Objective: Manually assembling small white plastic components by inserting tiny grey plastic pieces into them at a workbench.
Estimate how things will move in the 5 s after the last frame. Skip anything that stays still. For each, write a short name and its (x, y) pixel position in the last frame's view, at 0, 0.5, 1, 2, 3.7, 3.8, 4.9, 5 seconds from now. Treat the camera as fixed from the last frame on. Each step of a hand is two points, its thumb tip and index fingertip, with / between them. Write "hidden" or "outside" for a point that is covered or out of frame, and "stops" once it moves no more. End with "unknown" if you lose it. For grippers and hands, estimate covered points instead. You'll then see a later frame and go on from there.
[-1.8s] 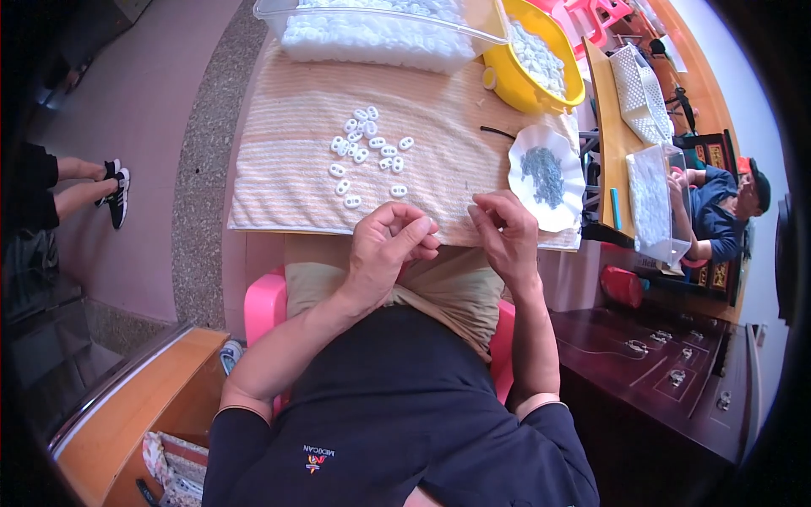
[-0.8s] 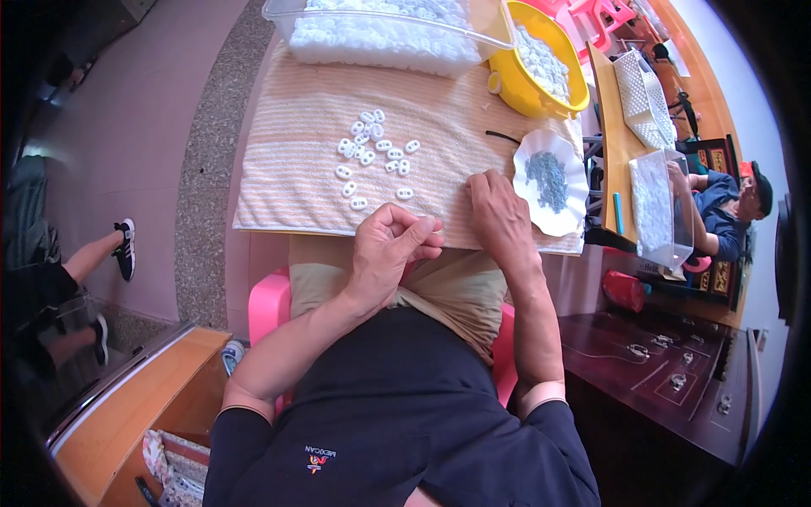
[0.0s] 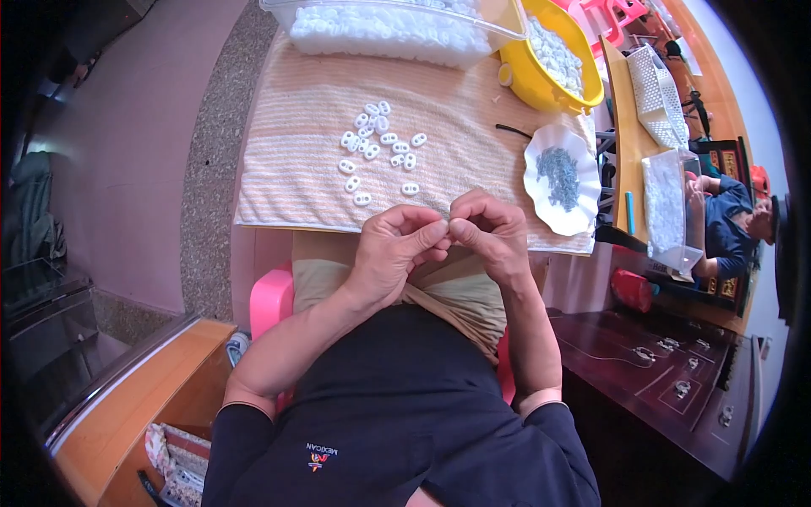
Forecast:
small white plastic insert: (447, 226) (445, 225) (435, 216) (437, 220) (438, 221) (438, 221) (434, 215) (435, 215)
right hand: (454, 225)/(456, 223) (451, 230)/(448, 226) (455, 217)/(447, 212) (452, 216)/(446, 212) (449, 220)/(445, 221) (449, 221)/(444, 222) (457, 181)/(455, 180) (445, 167)/(444, 163)

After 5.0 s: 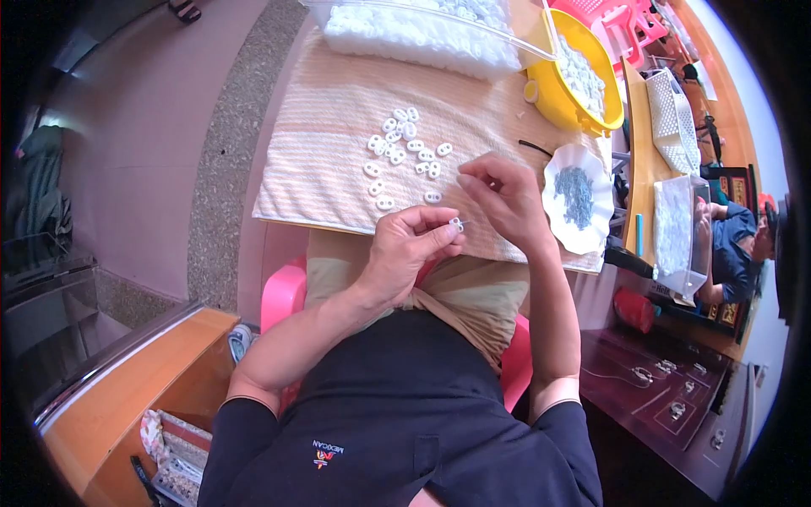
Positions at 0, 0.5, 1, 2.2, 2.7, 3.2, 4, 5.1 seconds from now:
white oval two-hole plastic housing: (426, 155) (424, 157) hidden (475, 210) (471, 214) (469, 218) (464, 222) (466, 224)
right hand: (469, 179)/(468, 174) (435, 163)/(439, 152) (480, 183)/(476, 168) (476, 222)/(470, 199) (474, 228)/(468, 202) (472, 230)/(465, 205) (468, 233)/(459, 210) (471, 238)/(461, 213)

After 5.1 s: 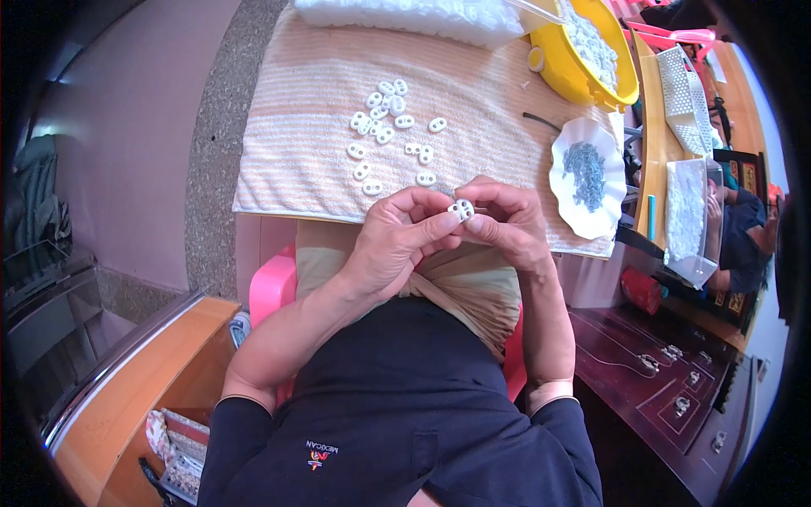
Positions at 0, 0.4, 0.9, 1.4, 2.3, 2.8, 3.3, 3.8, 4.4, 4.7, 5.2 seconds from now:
small white plastic insert: (412, 148) (412, 148) (412, 148) (412, 148) (412, 148) (412, 148) (412, 148) (428, 171) (447, 199) (457, 212) (463, 223)
left hand: (447, 213)/(450, 204) (448, 222)/(442, 218) (448, 225)/(442, 224) (448, 220)/(438, 220) (450, 223)/(443, 221) (460, 231)/(453, 224) (470, 241)/(461, 235) (467, 232)/(458, 230) (444, 207)/(446, 200) (453, 218)/(456, 213) (455, 226)/(464, 209)
right hand: (469, 224)/(458, 196) (465, 232)/(455, 203) (461, 240)/(454, 212) (459, 234)/(450, 208) (477, 214)/(475, 195) (613, 91)/(628, 71) (445, 155)/(439, 140) (430, 159)/(432, 150) (460, 206)/(450, 194) (468, 216)/(461, 206) (514, 223)/(515, 211)

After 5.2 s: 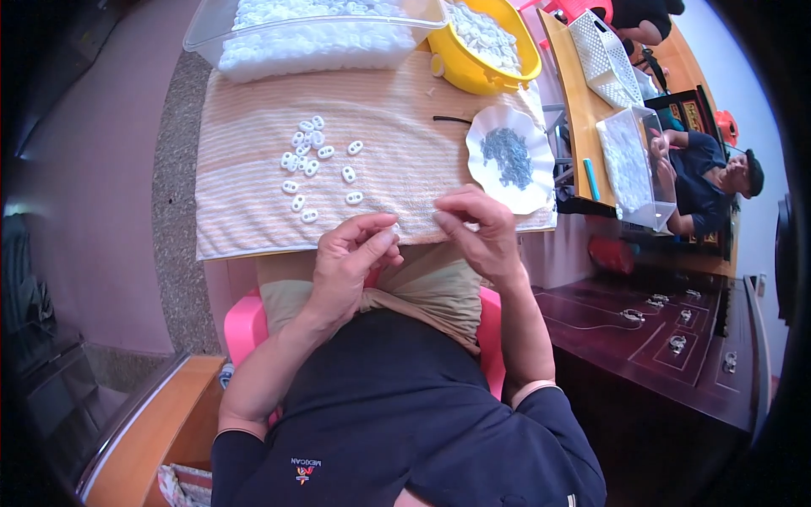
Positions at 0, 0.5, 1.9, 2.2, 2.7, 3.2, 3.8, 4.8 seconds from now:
left hand: (386, 233)/(392, 217) (388, 233)/(396, 224) (391, 237)/(399, 231) (391, 237)/(399, 231) (389, 233)/(396, 228) stops
right hand: (441, 217)/(439, 207) (507, 198)/(514, 186) (491, 196)/(499, 182) (490, 198)/(496, 187) (488, 199)/(491, 192) (417, 223)/(412, 218) (408, 226)/(398, 226) (408, 227)/(402, 229)

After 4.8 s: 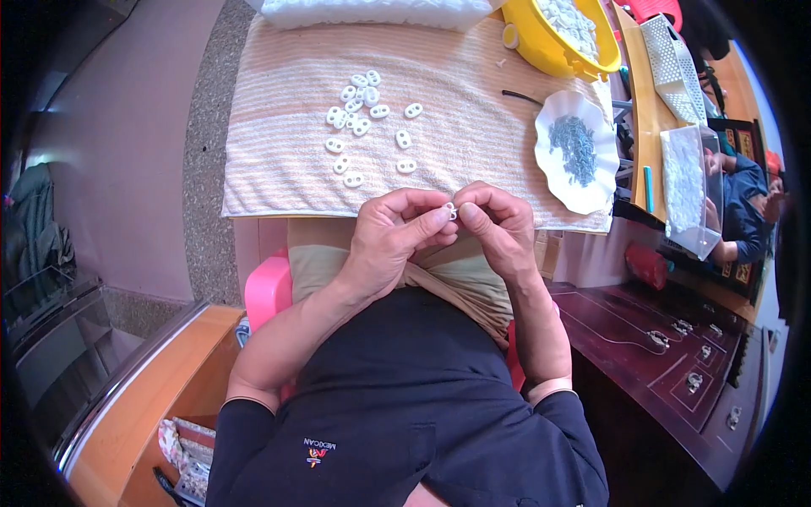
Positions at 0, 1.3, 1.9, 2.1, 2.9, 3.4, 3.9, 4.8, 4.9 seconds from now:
small white plastic insert: (450, 210) (447, 212) (444, 208) (444, 207) (440, 199) (438, 198) (434, 195) stops
white oval two-hole plastic housing: (413, 110) (413, 110) (413, 110) (413, 110) (413, 110) (413, 110) (428, 130) (457, 170) (457, 170)
tiny grey metal spring: (456, 207) (454, 208) (451, 205) (451, 204) (449, 197) (446, 193) (443, 189) stops
left hand: (439, 210)/(447, 200) (440, 213)/(445, 203) (440, 210)/(443, 202) (439, 207)/(443, 198) (433, 201)/(435, 192) (429, 198)/(432, 189) (427, 196)/(430, 187) stops
right hand: (463, 208)/(456, 208) (457, 207)/(451, 210) (455, 206)/(447, 208) (456, 203)/(448, 201) (466, 196)/(458, 172) (429, 120)/(425, 105) (433, 127)/(436, 115) (458, 184)/(453, 159) (458, 185)/(452, 159)

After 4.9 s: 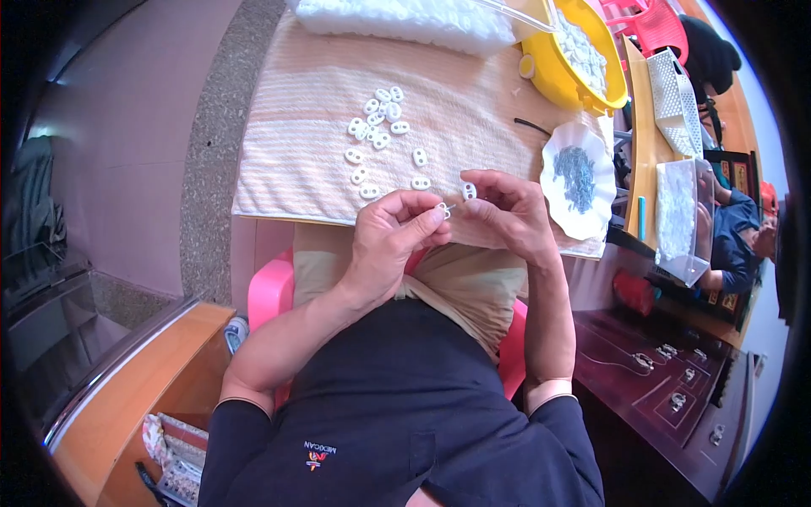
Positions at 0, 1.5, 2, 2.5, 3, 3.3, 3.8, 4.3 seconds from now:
white oval two-hole plastic housing: (469, 191) (457, 209) (455, 211) (455, 212) (457, 216) (455, 221) (451, 226) (459, 225)
left hand: (437, 211)/(439, 205) (439, 213)/(444, 207) (441, 213)/(445, 207) (442, 214)/(445, 208) (444, 221)/(439, 217) (443, 222)/(436, 223) stops
right hand: (467, 205)/(464, 180) (460, 222)/(452, 198) (458, 225)/(450, 199) (460, 224)/(450, 199) (462, 231)/(450, 202) (458, 235)/(449, 206) (452, 238)/(443, 214) (456, 237)/(453, 220)

